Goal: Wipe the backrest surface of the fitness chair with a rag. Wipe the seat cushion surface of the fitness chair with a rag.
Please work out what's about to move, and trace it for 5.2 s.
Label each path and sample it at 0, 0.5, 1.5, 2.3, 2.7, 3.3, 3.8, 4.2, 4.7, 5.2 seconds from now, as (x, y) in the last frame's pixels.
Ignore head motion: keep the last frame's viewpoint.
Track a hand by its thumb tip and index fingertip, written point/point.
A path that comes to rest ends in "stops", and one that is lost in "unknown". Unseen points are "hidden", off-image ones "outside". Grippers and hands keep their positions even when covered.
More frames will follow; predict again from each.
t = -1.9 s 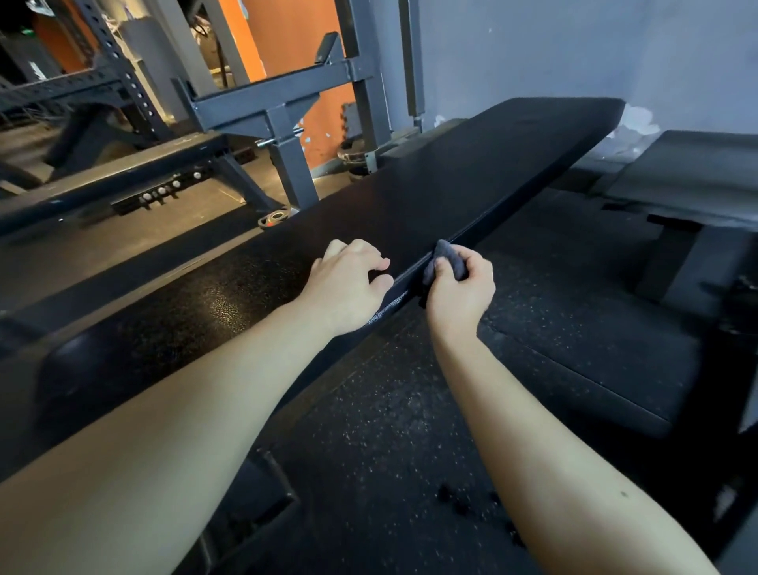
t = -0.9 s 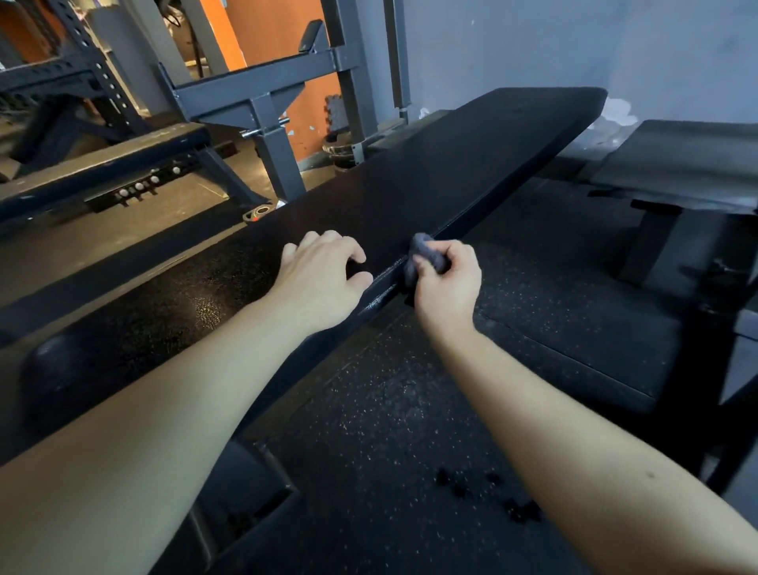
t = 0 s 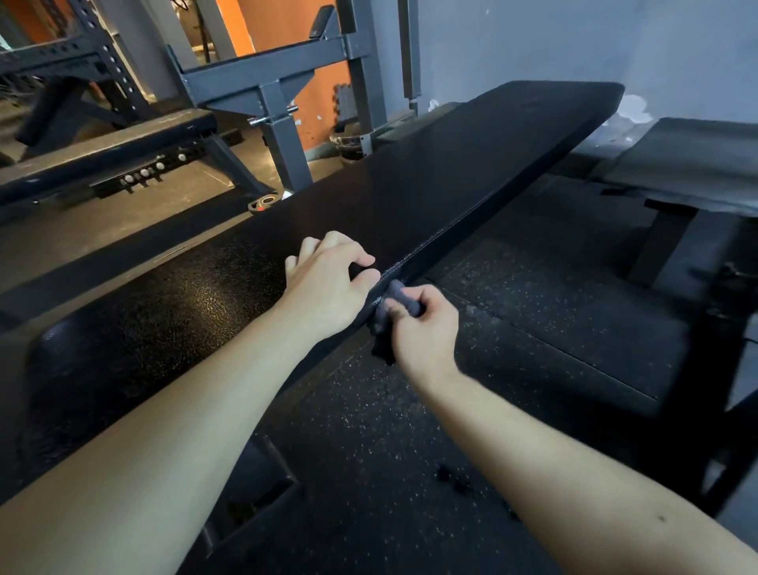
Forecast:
green and grey rag: (393, 307) (398, 299) (403, 289) (409, 269) (397, 296) (402, 295) (408, 291) (378, 338) (390, 330) (384, 421)
left hand: (375, 264)/(373, 263) (374, 264)/(373, 261) (350, 288)/(347, 268) (328, 310)/(328, 286) (329, 309)/(330, 287) (323, 311)/(328, 281) (323, 312)/(329, 285) (325, 317)/(333, 286) (355, 364)/(337, 329) (357, 365)/(354, 373)
right hand: (393, 302)/(394, 301) (400, 301)/(401, 298) (403, 288)/(399, 285) (414, 265)/(411, 260) (403, 290)/(401, 284) (407, 290)/(407, 286) (419, 288)/(416, 280) (380, 325)/(375, 319) (379, 294)/(368, 292) (391, 341)/(393, 363)

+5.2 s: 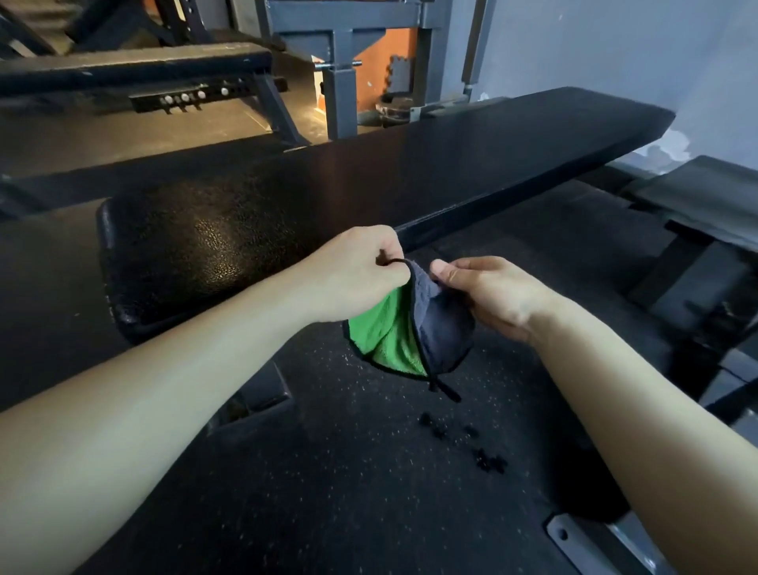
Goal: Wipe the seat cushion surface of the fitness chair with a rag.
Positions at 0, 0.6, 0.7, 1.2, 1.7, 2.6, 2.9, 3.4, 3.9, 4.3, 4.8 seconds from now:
green and grey rag: (411, 326) (377, 358) (391, 368) (434, 359) (425, 354) (401, 370) (406, 357) (401, 332) (426, 287) (449, 256) (426, 241)
left hand: (404, 270)/(400, 275) (409, 299)/(391, 303) (396, 297)/(397, 303) (381, 384)/(376, 373) (384, 382)/(374, 339) (365, 354)/(343, 365) (400, 324)/(386, 349) (388, 326)/(375, 330) (387, 250)/(397, 236) (368, 233)/(356, 216) (359, 232)/(358, 223)
right hand: (430, 265)/(425, 287) (404, 334)/(392, 320) (406, 337)/(395, 330) (432, 303)/(422, 309) (435, 298)/(426, 305) (428, 361)/(435, 353) (403, 326)/(408, 335) (409, 346)/(399, 325) (426, 277)/(410, 275) (455, 235)/(453, 250) (432, 242)/(438, 229)

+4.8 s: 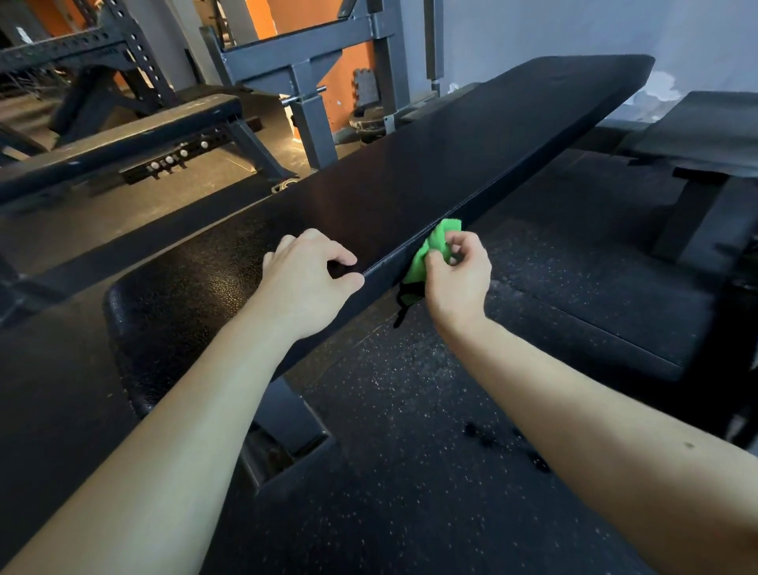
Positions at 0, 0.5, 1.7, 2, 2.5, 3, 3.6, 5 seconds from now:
green and grey rag: (429, 255) (439, 248) (403, 269) (348, 329) (322, 351) (385, 292) (342, 308) (321, 340)
left hand: (359, 265)/(355, 255) (362, 268)/(355, 257) (339, 275)/(334, 276) (337, 279)/(334, 279) (321, 290)/(319, 299) (317, 294)/(319, 300) (299, 309)/(302, 315) (244, 361)/(252, 342)
right hand: (435, 254)/(438, 240) (452, 236)/(456, 229) (415, 255)/(418, 253) (359, 303)/(364, 301) (337, 331)/(342, 328) (392, 280)/(393, 284) (345, 297)/(351, 295) (336, 315)/(335, 312)

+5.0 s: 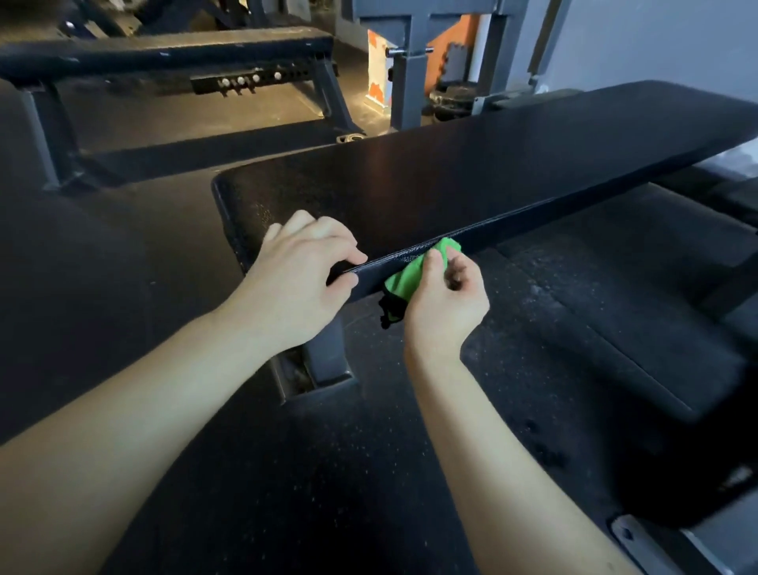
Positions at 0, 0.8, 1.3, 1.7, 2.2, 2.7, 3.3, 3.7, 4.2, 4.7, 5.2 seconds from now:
green and grey rag: (415, 275) (381, 300) (430, 269) (462, 274) (418, 275) (432, 266) (410, 275) (412, 272) (299, 324) (320, 306) (351, 301)
left hand: (355, 269)/(364, 255) (343, 268)/(365, 258) (340, 269)/(363, 260) (338, 269)/(361, 262) (339, 271)/(361, 263) (338, 269)/(360, 260) (335, 273)/(349, 267) (330, 267)/(337, 259) (276, 292)/(294, 267) (254, 292)/(268, 279) (255, 292)/(265, 279)
right hand: (437, 256)/(436, 253) (407, 265)/(410, 262) (428, 270)/(461, 256) (473, 273)/(486, 270) (414, 274)/(425, 254) (444, 254)/(449, 241) (413, 263)/(419, 252) (422, 257)/(430, 248) (286, 323)/(290, 311) (314, 296)/(324, 281) (357, 288)/(369, 283)

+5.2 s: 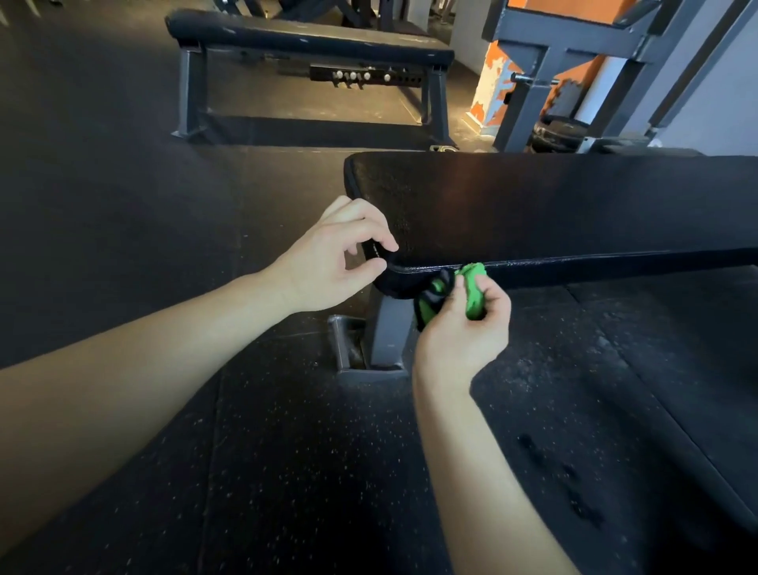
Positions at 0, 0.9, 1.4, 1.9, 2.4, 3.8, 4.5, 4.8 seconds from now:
green and grey rag: (456, 293) (340, 319) (327, 251) (370, 266) (375, 277) (356, 238) (343, 189) (342, 192)
left hand: (378, 261)/(392, 252) (350, 294)/(351, 285) (321, 246)/(310, 250) (382, 270)/(362, 258) (382, 276)/(376, 270) (351, 239)/(359, 236) (343, 186)/(347, 194) (343, 197)/(342, 198)
right hand: (466, 283)/(477, 281) (369, 305)/(371, 290) (397, 236)/(378, 209) (418, 237)/(392, 231) (414, 240)/(391, 232) (392, 206)/(366, 205) (363, 194)/(352, 184) (365, 195)/(351, 184)

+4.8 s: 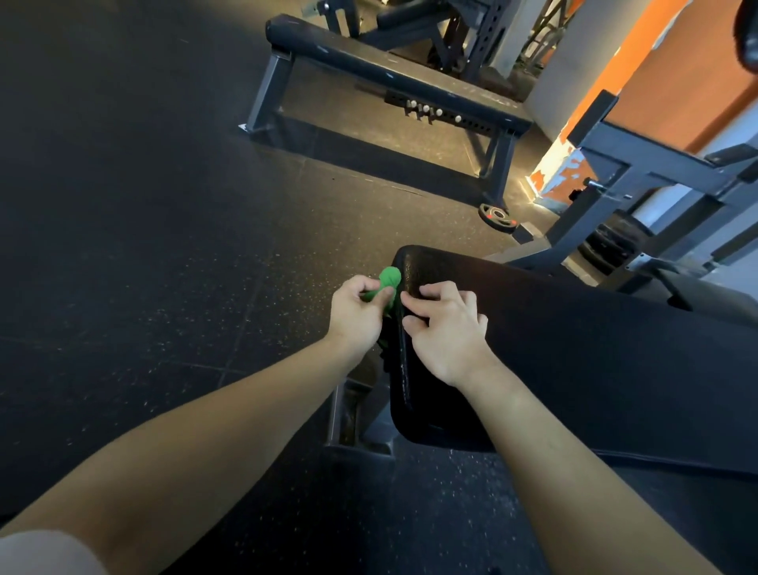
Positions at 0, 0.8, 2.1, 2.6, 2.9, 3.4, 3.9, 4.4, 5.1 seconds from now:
green and grey rag: (386, 288) (381, 340) hidden outside outside outside outside outside outside
left hand: (386, 292)/(384, 296) (385, 345)/(386, 351) unknown
right hand: (409, 312)/(398, 291) (421, 324)/(400, 294) unknown

